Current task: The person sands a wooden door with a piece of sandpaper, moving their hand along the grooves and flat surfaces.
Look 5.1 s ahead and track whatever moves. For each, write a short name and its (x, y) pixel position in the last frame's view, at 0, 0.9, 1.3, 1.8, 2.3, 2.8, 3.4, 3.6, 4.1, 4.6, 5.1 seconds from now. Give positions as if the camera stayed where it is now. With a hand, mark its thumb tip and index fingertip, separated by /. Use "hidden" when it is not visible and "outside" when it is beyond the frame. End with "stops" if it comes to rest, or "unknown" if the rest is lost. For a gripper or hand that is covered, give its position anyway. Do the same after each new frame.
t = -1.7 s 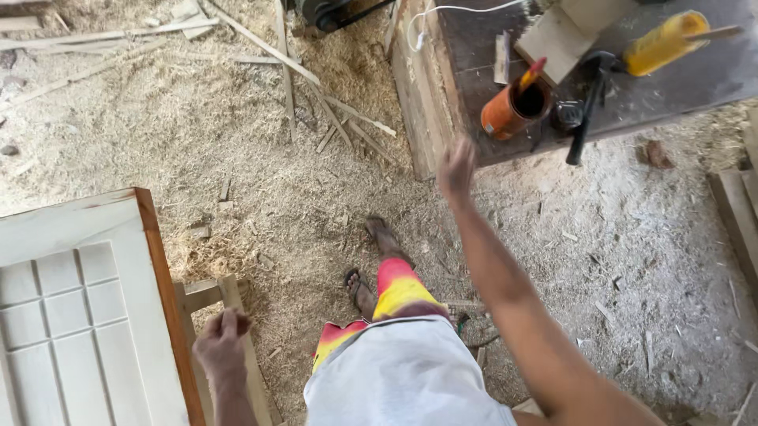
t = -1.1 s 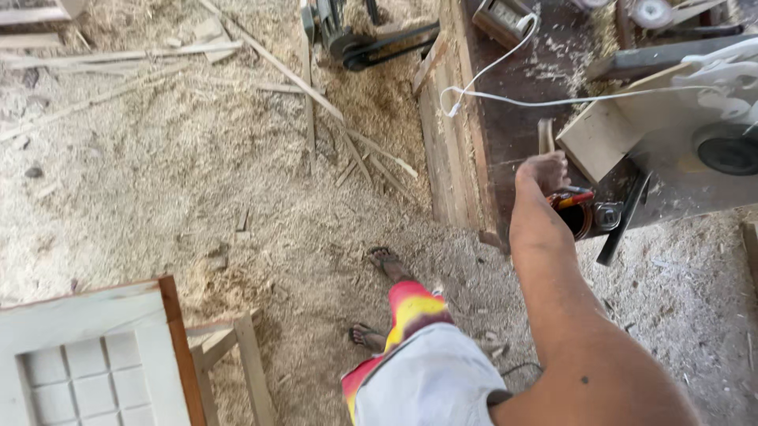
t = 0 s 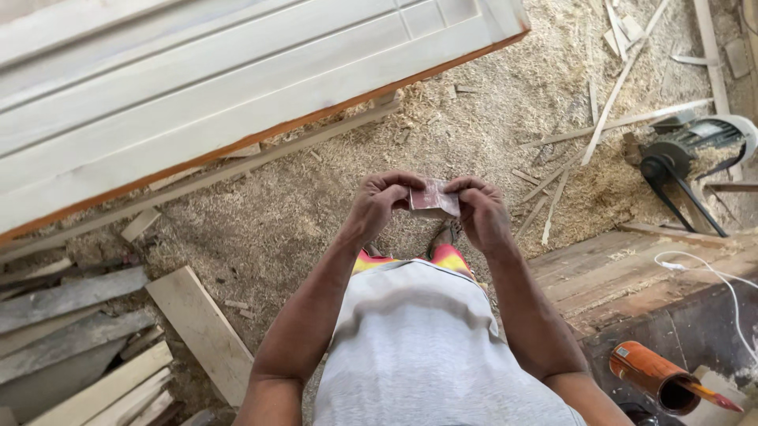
small folded piece of reddish-brown sandpaper: (434, 199) (371, 223) (342, 217) (277, 186) (197, 191) (102, 210) (19, 210) outside outside outside outside
left hand: (409, 193)/(423, 187) (382, 236)/(375, 212) (358, 231)/(358, 213) (292, 183)/(311, 198) (231, 193)/(239, 192) (154, 213)/(159, 207) (72, 223)/(56, 207) (63, 234)/(40, 210) outside/(7, 237) outside (26, 147)/(26, 145)
right hand: (459, 190)/(452, 188) (405, 217)/(400, 208) (380, 195)/(368, 182) (316, 169)/(322, 179) (244, 183)/(250, 188) (154, 204)/(161, 207) (87, 209)/(91, 208) (71, 210)/(79, 206) (40, 233)/(47, 234) (54, 202)/(42, 195) (233, 131)/(237, 128)

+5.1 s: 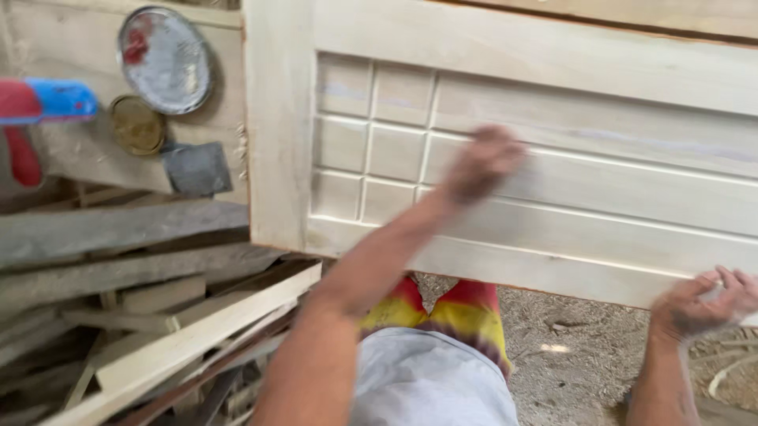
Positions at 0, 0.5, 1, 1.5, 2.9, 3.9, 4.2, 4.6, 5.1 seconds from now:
small folded piece of reddish-brown sandpaper: (456, 175) (502, 135) (498, 208) (507, 238) (498, 264) (529, 155) (495, 155) (458, 154) outside
left hand: (483, 148)/(487, 148) (495, 144)/(503, 132) (505, 193)/(510, 204) (492, 242)/(497, 229) (490, 274)/(486, 267) (511, 146)/(521, 143) (460, 156)/(465, 154) (461, 162)/(471, 159) outside
right hand: (710, 279)/(705, 270) (696, 276)/(687, 271) (553, 228)/(554, 206) (529, 247)/(524, 229) (504, 272)/(499, 272) (706, 252)/(702, 254) (713, 259)/(714, 256) (709, 275)/(712, 270) outside

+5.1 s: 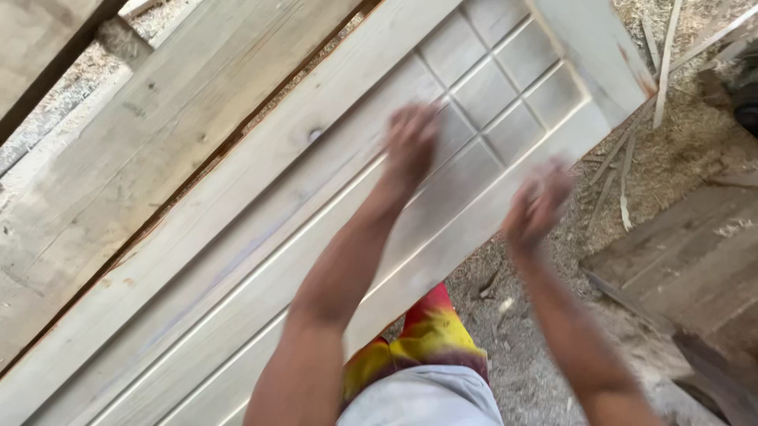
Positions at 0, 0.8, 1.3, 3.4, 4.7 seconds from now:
small folded piece of reddish-brown sandpaper: (437, 106) hidden hidden outside (414, 163)
left hand: (421, 136)/(428, 121) (474, 86)/(478, 79) (446, 99)/(451, 92) outside (428, 154)/(434, 148)
right hand: (517, 194)/(517, 184) (606, 70)/(606, 64) (618, 54)/(612, 49) unknown

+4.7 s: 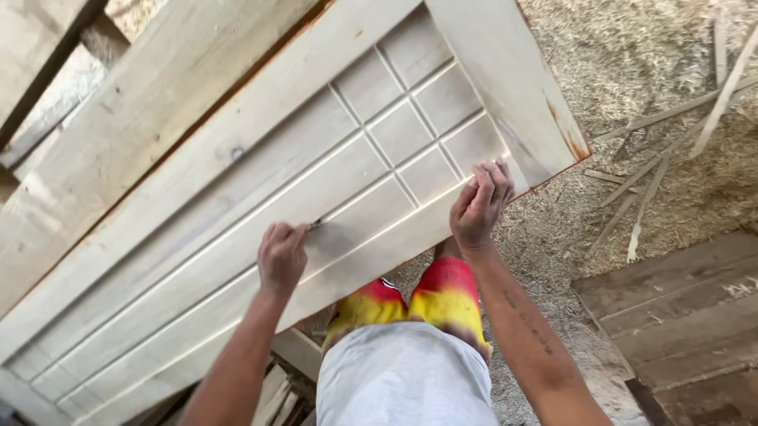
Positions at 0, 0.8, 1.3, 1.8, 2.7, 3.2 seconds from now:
small folded piece of reddish-brown sandpaper: (313, 225) (132, 379) outside (32, 417) (27, 395) (3, 350)
left hand: (329, 215)/(336, 210) (122, 382)/(126, 377) outside (38, 402)/(19, 398) (34, 397)/(19, 393) (41, 377)/(24, 369)
right hand: (473, 177)/(475, 163) (247, 257)/(252, 247) (197, 259)/(196, 246) unknown

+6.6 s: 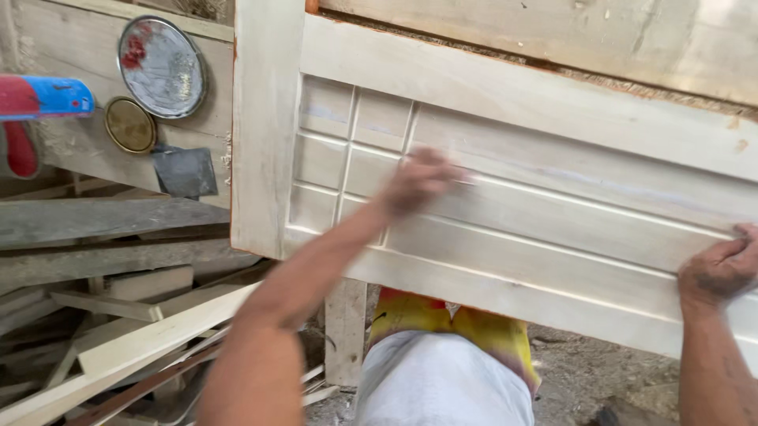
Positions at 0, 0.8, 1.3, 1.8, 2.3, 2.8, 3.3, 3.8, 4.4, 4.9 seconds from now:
small folded piece of reddish-brown sandpaper: (459, 179) (616, 212) outside outside outside outside outside outside outside outside
left hand: (427, 172)/(441, 174) (600, 213)/(623, 211) outside outside outside outside outside outside outside outside

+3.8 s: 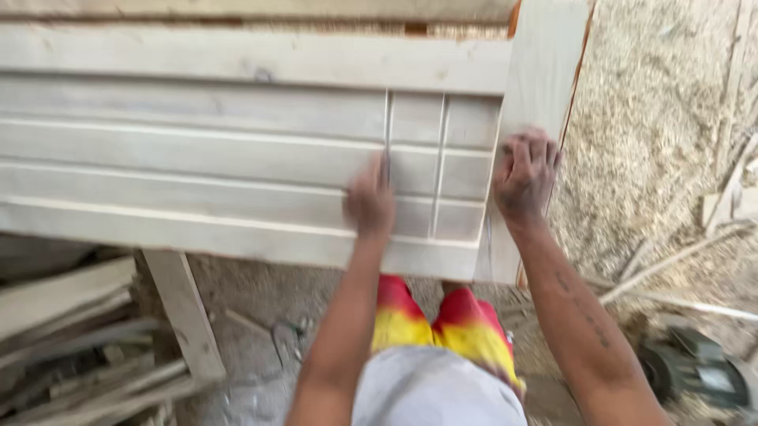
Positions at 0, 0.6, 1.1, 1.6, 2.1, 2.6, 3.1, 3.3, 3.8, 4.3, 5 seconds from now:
small folded piece of reddish-brown sandpaper: (386, 168) (385, 189) (434, 196) (446, 118) (434, 199) (463, 97) (421, 207) (337, 198) (327, 259) (322, 296) (71, 192)
left hand: (384, 129)/(384, 116) (389, 199)/(386, 175) (435, 172)/(435, 139) (438, 136)/(435, 129) (438, 181)/(433, 156) (449, 141)/(448, 113) (421, 201)/(418, 177) (348, 217)/(353, 207) (369, 268)/(372, 265) (327, 283)/(322, 286) (113, 200)/(108, 198)
right hand: (515, 142)/(510, 145) (512, 136)/(508, 135) (512, 137)/(506, 133) (514, 147)/(512, 145) (518, 138)/(519, 136) (507, 148)/(511, 147) (508, 137)/(507, 136) (487, 171)/(490, 157) (446, 191)/(473, 143) (372, 190)/(374, 136) (239, 154)/(227, 104)

